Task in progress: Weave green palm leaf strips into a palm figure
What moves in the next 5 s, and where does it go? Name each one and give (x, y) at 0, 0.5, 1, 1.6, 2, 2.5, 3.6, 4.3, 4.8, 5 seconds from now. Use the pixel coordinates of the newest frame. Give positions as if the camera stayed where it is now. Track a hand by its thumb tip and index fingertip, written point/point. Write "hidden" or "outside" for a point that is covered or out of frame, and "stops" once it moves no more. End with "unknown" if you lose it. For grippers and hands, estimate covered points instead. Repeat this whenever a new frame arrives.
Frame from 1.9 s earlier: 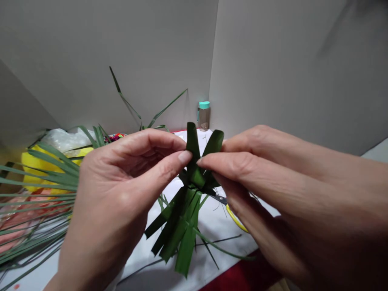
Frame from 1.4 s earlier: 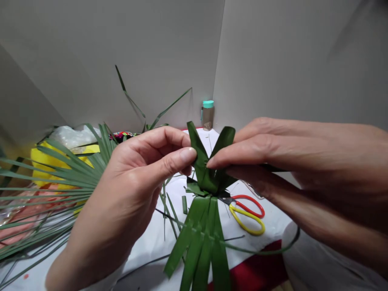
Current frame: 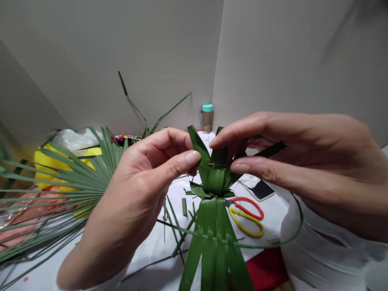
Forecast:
woven green palm leaf figure: (213, 195) (219, 197) (219, 198) (220, 199) (220, 202) (222, 206) (229, 204) (227, 206) (212, 194) (209, 188)
left hand: (206, 152)/(206, 153) (212, 154)/(205, 136) (210, 159)/(214, 141) (208, 160)/(214, 142) (208, 163)/(219, 142) (210, 163)/(220, 146) (211, 166)/(213, 142) (213, 165)/(215, 139) (211, 152)/(201, 128) (206, 152)/(199, 128)
right hand: (229, 159)/(210, 150) (226, 167)/(216, 152) (232, 165)/(223, 179) (234, 162)/(219, 174) (228, 167)/(225, 181) (226, 169)/(222, 179) (244, 169)/(210, 139) (234, 169)/(214, 141) (219, 167)/(211, 118) (219, 157)/(215, 111)

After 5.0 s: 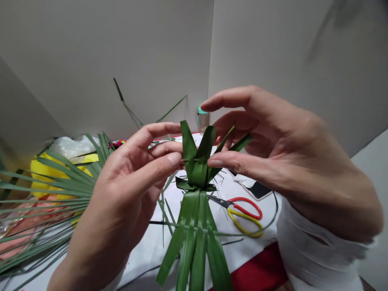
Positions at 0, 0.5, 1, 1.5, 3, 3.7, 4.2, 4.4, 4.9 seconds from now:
woven green palm leaf figure: (196, 188) (190, 184) (185, 178) (178, 171) (206, 174) (206, 164) (202, 166) (200, 170) (199, 173)
left hand: (193, 153)/(185, 130) (205, 172)/(196, 134) (197, 161)/(194, 132) (190, 150)/(189, 126) (208, 172)/(217, 144) (212, 163)/(204, 155) (194, 143)/(206, 157) (194, 140)/(200, 151) (195, 142)/(195, 158)
right hand: (207, 157)/(200, 113) (211, 155)/(206, 116) (206, 162)/(204, 122) (205, 158)/(200, 111) (204, 139)/(202, 91) (211, 132)/(208, 101) (208, 130)/(210, 140) (206, 131)/(208, 142) (196, 137)/(198, 147)

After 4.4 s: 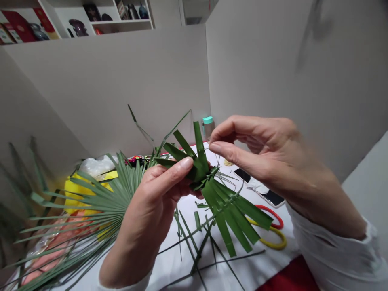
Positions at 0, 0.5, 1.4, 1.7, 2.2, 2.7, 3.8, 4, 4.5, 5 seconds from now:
woven green palm leaf figure: (206, 179) (206, 181) (200, 183) (200, 181) (199, 181) (198, 180) (200, 173) (201, 173) (201, 175) (193, 170)
left hand: (199, 153)/(205, 162) (199, 155)/(201, 170) (199, 156)/(208, 163) (199, 157)/(206, 165) (197, 156)/(202, 168) (197, 156)/(201, 169) (211, 175)/(203, 168) (211, 175)/(206, 164) (209, 172)/(204, 176) (199, 161)/(200, 166)
right hand: (208, 145)/(210, 154) (200, 151)/(203, 159) (204, 156)/(206, 165) (203, 157)/(201, 166) (203, 159)/(205, 163) (202, 156)/(208, 163) (205, 160)/(211, 160) (211, 159)/(214, 160) (212, 147)/(215, 153) (203, 155)/(205, 156)

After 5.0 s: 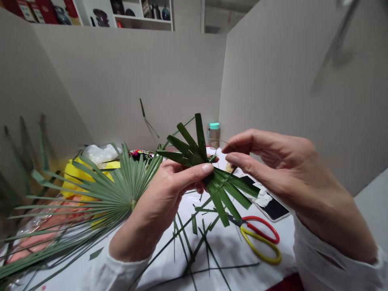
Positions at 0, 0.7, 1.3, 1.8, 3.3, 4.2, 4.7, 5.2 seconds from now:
woven green palm leaf figure: (209, 171) (206, 170) (171, 153) (224, 156) (172, 283) (161, 265) (157, 263) (155, 265)
left hand: (215, 163)/(216, 169) (213, 160)/(207, 171) (170, 163)/(170, 129) (198, 176)/(225, 124) (148, 285)/(145, 275) (126, 290)/(128, 270) (154, 282)/(151, 277) (151, 276)/outside
right hand: (222, 158)/(222, 159) (228, 146)/(222, 143) unknown

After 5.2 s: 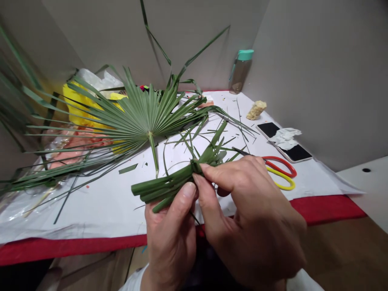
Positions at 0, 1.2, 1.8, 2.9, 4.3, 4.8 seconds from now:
woven green palm leaf figure: (196, 168) (192, 168) (201, 175) (208, 186) (178, 185) (199, 191)
left hand: (193, 175)/(194, 188) (190, 177)/(192, 181) (195, 177)/(204, 178) (194, 172)/(198, 165) (169, 197)/(163, 177) (191, 195)/(185, 186)
right hand: (204, 174)/(197, 179) (201, 177)/(194, 177) (233, 174)/(223, 160) (238, 180)/(238, 170) unknown

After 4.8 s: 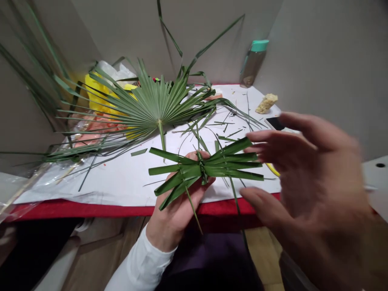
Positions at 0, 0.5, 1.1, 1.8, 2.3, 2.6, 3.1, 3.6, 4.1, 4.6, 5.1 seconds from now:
woven green palm leaf figure: (202, 167) (199, 158) (210, 145) (212, 162) (216, 164) (217, 168) (220, 175) (220, 172) (218, 168) (212, 163) (224, 166)
right hand: (237, 180)/(280, 118) (216, 147)/(227, 115) (230, 142)/(249, 104) (228, 149)/(239, 118) (226, 150)/(234, 122) (226, 152)/(232, 124) (228, 157)/(233, 132) (228, 148)/(232, 127) (229, 146)/(237, 119) (221, 144)/(222, 120) (226, 142)/(219, 115)

